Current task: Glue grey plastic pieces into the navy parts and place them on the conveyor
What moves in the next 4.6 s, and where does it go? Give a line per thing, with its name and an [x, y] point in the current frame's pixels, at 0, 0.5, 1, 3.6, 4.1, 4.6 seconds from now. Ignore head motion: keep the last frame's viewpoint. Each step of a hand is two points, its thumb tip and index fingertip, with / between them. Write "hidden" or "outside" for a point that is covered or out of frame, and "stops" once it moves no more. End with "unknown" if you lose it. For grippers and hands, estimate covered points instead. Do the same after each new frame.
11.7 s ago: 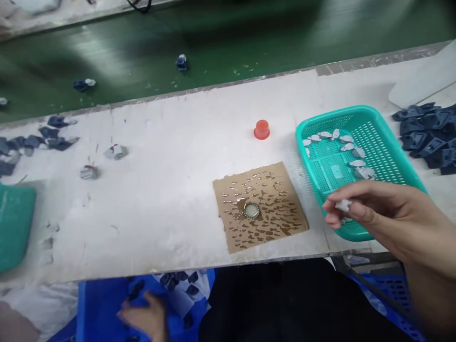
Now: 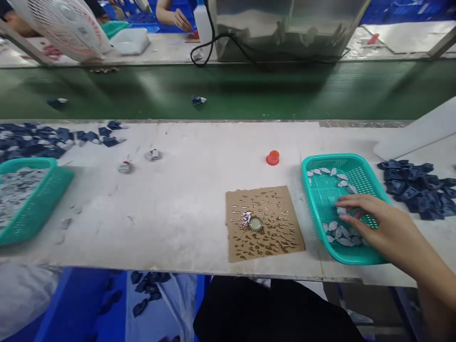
small grey plastic piece: [341, 211] [342, 230] [297, 228] [220, 105] stops
navy plastic part: hidden outside [189, 270] [214, 107] stops
small grey plastic piece: hidden hidden hidden hidden [332, 223] [314, 232]
right hand: [340, 214]/[335, 208] [330, 233]/[334, 225] [277, 235]/[275, 223] unknown

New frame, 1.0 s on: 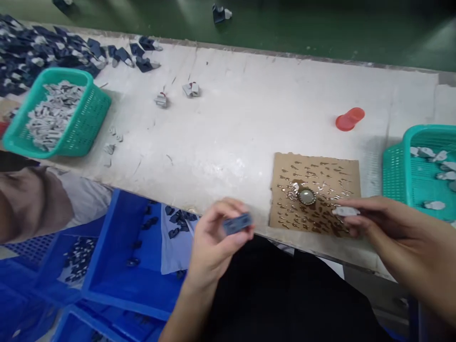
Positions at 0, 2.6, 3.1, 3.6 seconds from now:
small grey plastic piece: [346, 211] [299, 12] stops
navy plastic part: [237, 223] [289, 14] stops
small grey plastic piece: hidden hidden [452, 223] [429, 227]
left hand: [250, 237]/[238, 222] [150, 151]/[147, 156] unknown

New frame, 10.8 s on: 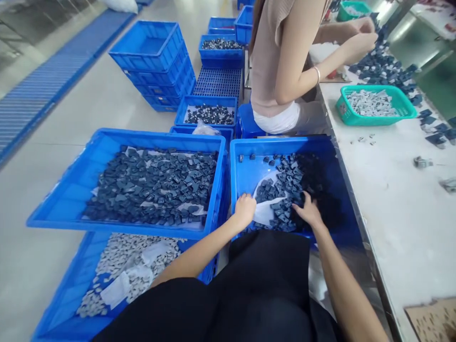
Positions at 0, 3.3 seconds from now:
right hand: [296, 202]/[302, 198] outside

